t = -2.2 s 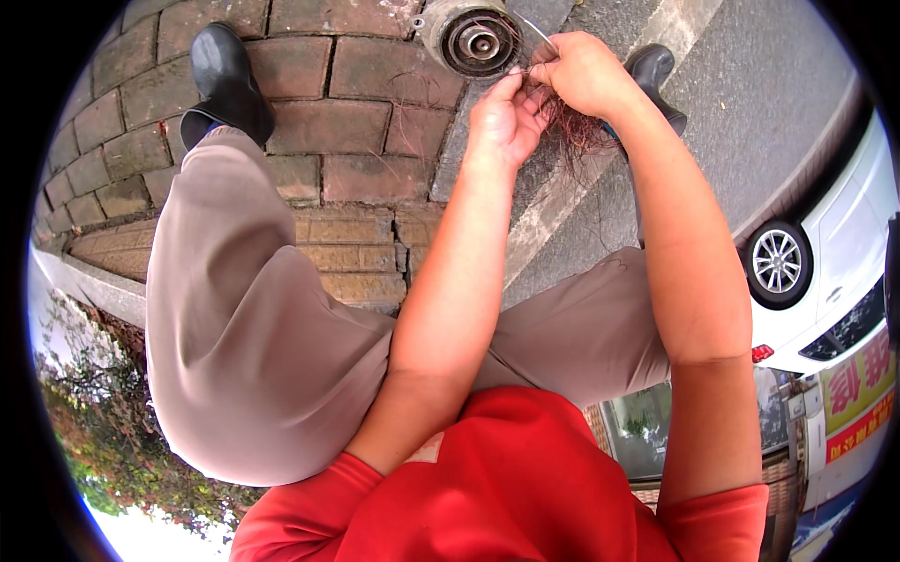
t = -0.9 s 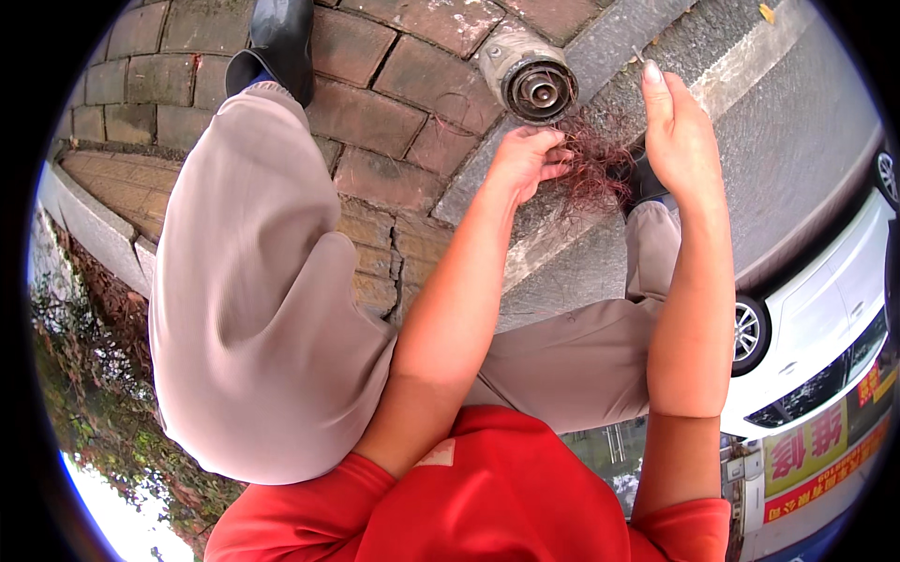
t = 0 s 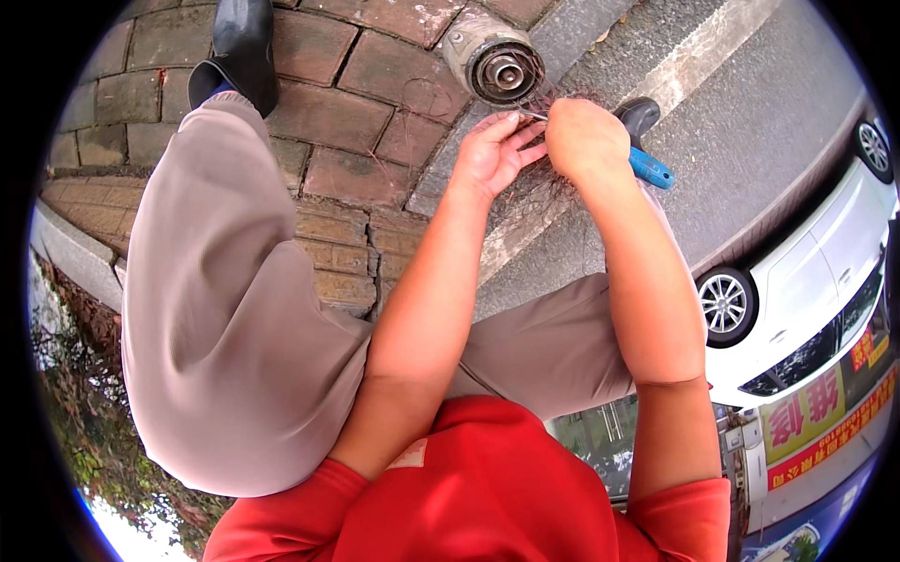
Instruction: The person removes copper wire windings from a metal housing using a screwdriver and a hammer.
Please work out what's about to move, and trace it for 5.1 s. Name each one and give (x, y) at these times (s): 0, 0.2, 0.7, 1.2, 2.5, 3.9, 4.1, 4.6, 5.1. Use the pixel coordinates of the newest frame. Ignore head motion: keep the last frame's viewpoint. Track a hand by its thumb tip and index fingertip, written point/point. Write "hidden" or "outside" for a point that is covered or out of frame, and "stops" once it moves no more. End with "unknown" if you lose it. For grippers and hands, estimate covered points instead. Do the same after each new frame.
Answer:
blue-handled screwdriver: (602, 146) (607, 144) (603, 135) (584, 141) (596, 157) (593, 138) (600, 141) (604, 170) (627, 254)
tangle of copper wire: (560, 146) (554, 137) (554, 131) (552, 134) (552, 137) (549, 147) (552, 142) (556, 123) (563, 129)
left hand: (513, 113)/(524, 112) (509, 110)/(520, 112) (506, 110)/(522, 113) (516, 109)/(524, 111) (528, 118)/(536, 116) (504, 85)/(507, 110) (502, 87)/(502, 110) (504, 89)/(502, 108) (506, 80)/(497, 107)
right hand: (565, 129)/(566, 130) (570, 132)/(573, 133) (544, 130)/(563, 131) (525, 129)/(550, 133) (547, 134)/(570, 142) (527, 132)/(562, 131) (529, 137)/(571, 139) (530, 175)/(578, 175) (553, 243)/(604, 252)

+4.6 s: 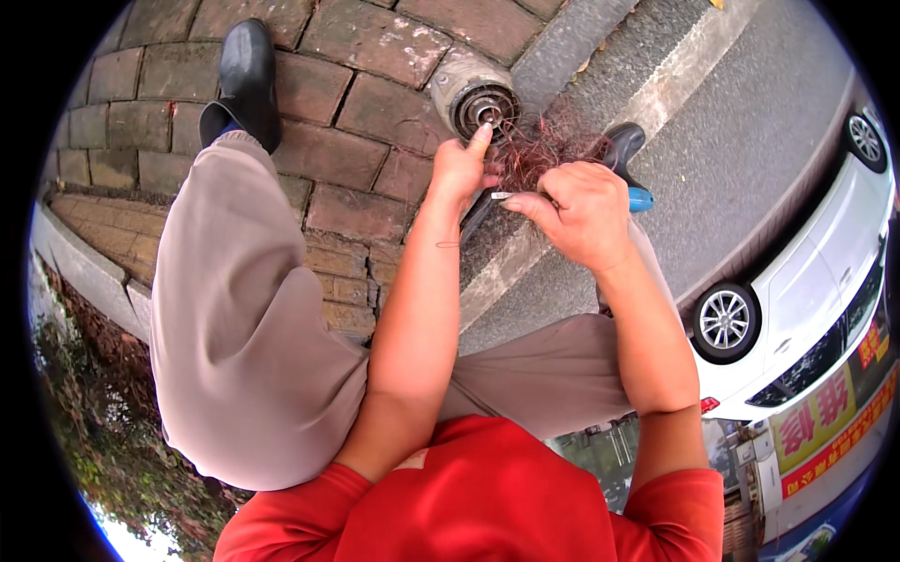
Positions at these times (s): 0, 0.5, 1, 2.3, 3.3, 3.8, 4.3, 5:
blue-handled screwdriver: (579, 198) (604, 276) (621, 254) (645, 224) (488, 228) (557, 162) (486, 167) (429, 157)
tangle of copper wire: (540, 155) (547, 160) (522, 164) (535, 172) (529, 194) (484, 197) (452, 175) (414, 173)
cylindrical metal motor housing: (475, 100) (477, 99) (482, 105) (494, 112) (487, 119) (482, 117) (485, 116) (453, 100)
left hand: (490, 126)/(489, 143) (491, 117)/(485, 143) (471, 118)/(465, 107) (495, 116)/(495, 119) (481, 128)/(475, 138) (457, 119)/(454, 131) (474, 96)/(470, 108) (477, 99)/(466, 102)
right hand: (511, 208)/(556, 205) (532, 270)/(582, 276) (557, 222)/(592, 234) (600, 195)/(610, 185) (476, 219)/(468, 199) (548, 128)/(544, 133) (495, 126)/(486, 135) (454, 117)/(452, 134)

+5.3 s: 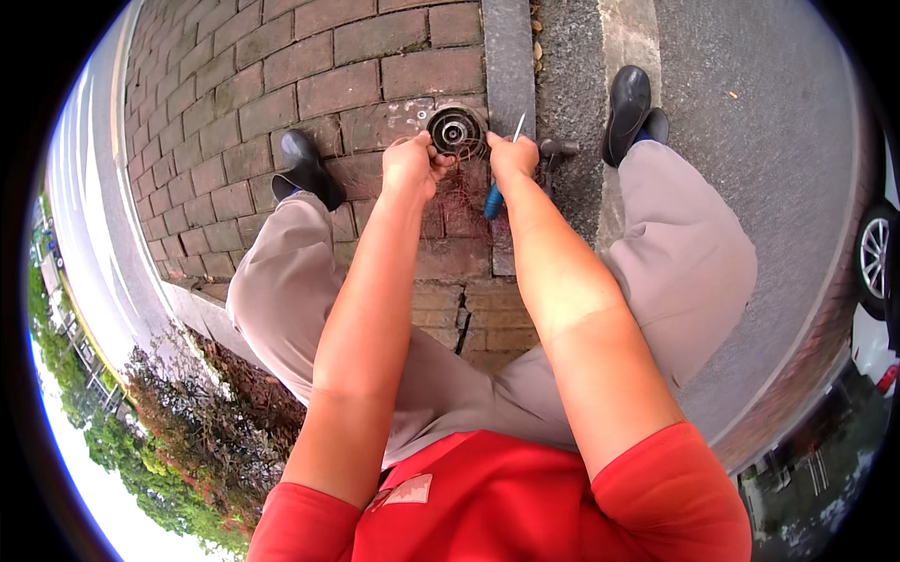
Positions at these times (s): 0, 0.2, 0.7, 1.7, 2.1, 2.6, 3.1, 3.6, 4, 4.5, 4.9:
blue-handled screwdriver: (503, 171) (502, 166) (510, 161) (503, 161) (515, 165) (512, 167) (516, 164) (534, 128) (542, 120) (556, 61) (562, 58)
tangle of copper wire: (458, 194) (463, 193) (475, 199) (494, 205) (511, 211) (497, 211) (502, 212) (513, 207) (512, 200) (511, 199) (492, 196)
cylindrical metal motor housing: (456, 132) (456, 131) (459, 128) (464, 128) (475, 124) (464, 128) (474, 123) (470, 126) (472, 125) (470, 127) (467, 130)
left hand: (426, 131)/(430, 140) (431, 148)/(436, 153) (444, 146)/(446, 155) (456, 130)/(471, 140) (456, 128)/(471, 140) (454, 128)/(467, 144) (457, 129)/(470, 144) (454, 129)/(469, 144) (453, 129)/(468, 144) (448, 130)/(463, 148) (468, 145)/(465, 155)
right hand: (488, 135)/(497, 150) (473, 134)/(480, 146) (491, 132)/(490, 138) (477, 122)/(481, 131) (490, 127)/(487, 135) (483, 126)/(489, 137) (475, 122)/(489, 140) (497, 122)/(524, 129) (499, 111)/(526, 123) (463, 32)/(497, 48) outside

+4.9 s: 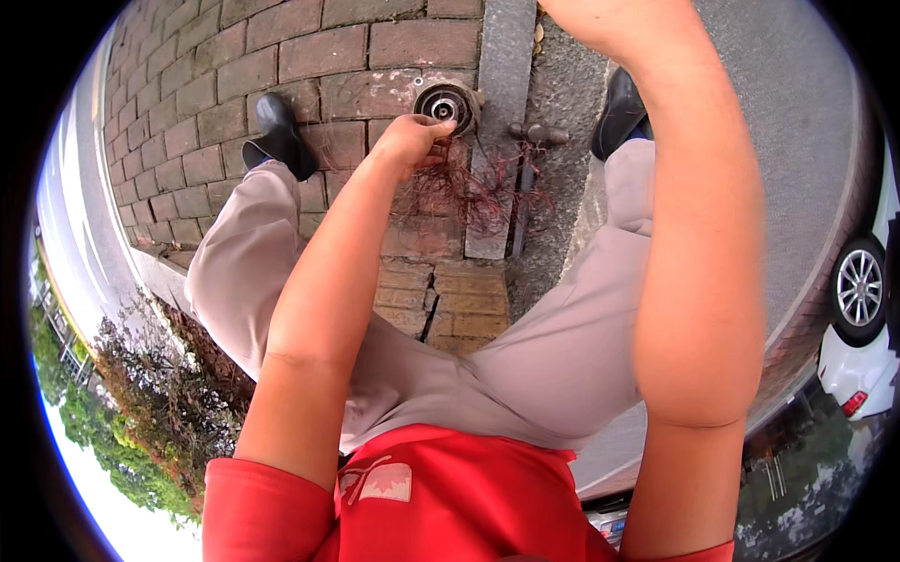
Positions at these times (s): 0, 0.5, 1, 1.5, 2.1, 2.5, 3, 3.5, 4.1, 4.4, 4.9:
blue-handled screwdriver: (567, 48) (574, 45) (580, 42) hidden hidden hidden (607, 71) (615, 72) (627, 75) (598, 72) (571, 67)
tangle of copper wire: (467, 180) (456, 174) (450, 177) (457, 183) (468, 181) (477, 187) (433, 178) (352, 145) (359, 142) stops
left hand: (446, 125)/(441, 135) (422, 116)/(423, 116) (433, 110)/(427, 105) (446, 121)/(430, 113) (416, 104)/(413, 90) (447, 175)/(448, 158) (472, 204)/(467, 198) (370, 186)/(363, 170) (424, 152)/(421, 148) (431, 130)/(428, 131) (430, 140)/(427, 142)

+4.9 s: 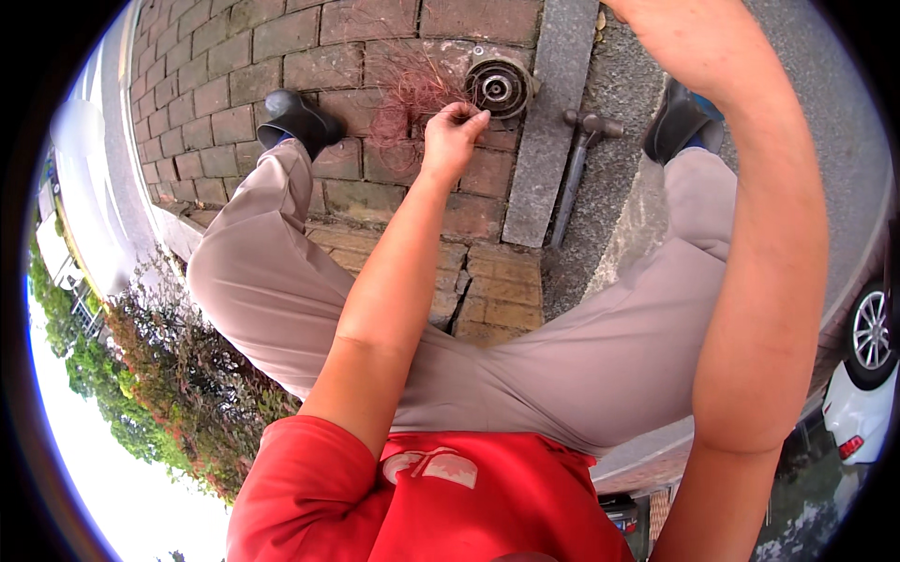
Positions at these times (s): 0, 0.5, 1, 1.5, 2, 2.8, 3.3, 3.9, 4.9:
blue-handled screwdriver: (678, 63) (698, 74) (704, 82) (700, 78) (677, 75) (541, 123) (525, 124) (518, 134) (515, 96)
left hand: (485, 115)/(482, 116) (475, 108)/(475, 119) (481, 104)/(481, 104) (481, 102)/(488, 111) (449, 107)/(461, 113) (472, 102)/(486, 109) (467, 98)/(480, 102) (490, 102)/(494, 95) (475, 100)/(477, 90)
right hand: outside/(629, 11) outside/(628, 6) outside outside outside (514, 90)/(513, 100) (529, 81)/(527, 87) (478, 92)/(484, 98) (464, 43)/(464, 61)

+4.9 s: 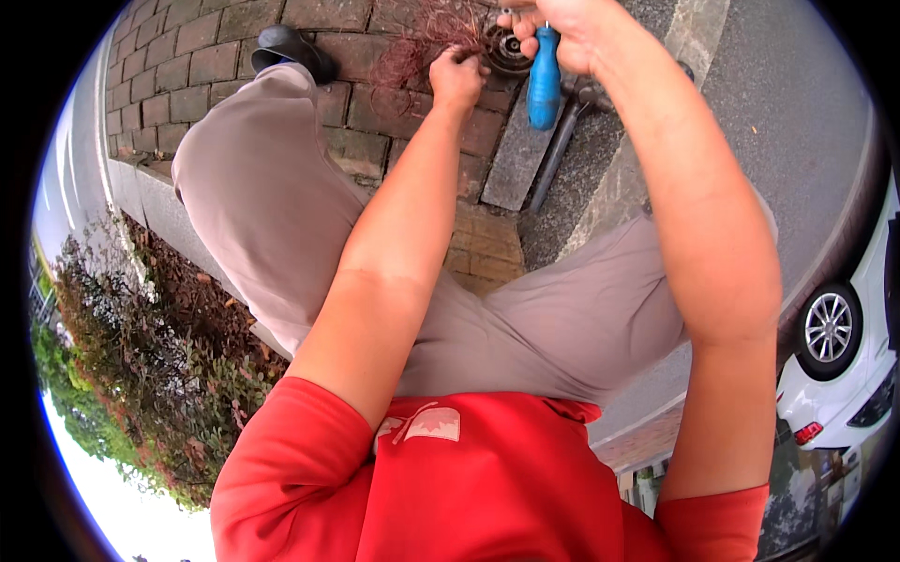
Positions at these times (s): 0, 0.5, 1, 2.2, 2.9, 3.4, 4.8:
blue-handled screwdriver: (546, 42) (590, 90) (585, 101) (563, 66) (518, 99) (515, 102) (513, 94)
tangle of copper wire: (419, 51) (394, 76) (394, 72) (414, 49) (413, 47) (419, 46) (415, 40)
left hand: (478, 56)/(480, 48) (477, 62)/(484, 54) (482, 54)/(484, 44) (472, 47)/(470, 50) (466, 44)/(464, 48) (463, 50)/(467, 52) (500, 86)/(488, 84)
right hand: outside/(505, 4) (518, 44)/(526, 57) (509, 24)/(515, 39) (537, 40)/(542, 56) (514, 53)/(519, 70) (508, 56)/(514, 74) (500, 66)/(501, 72)

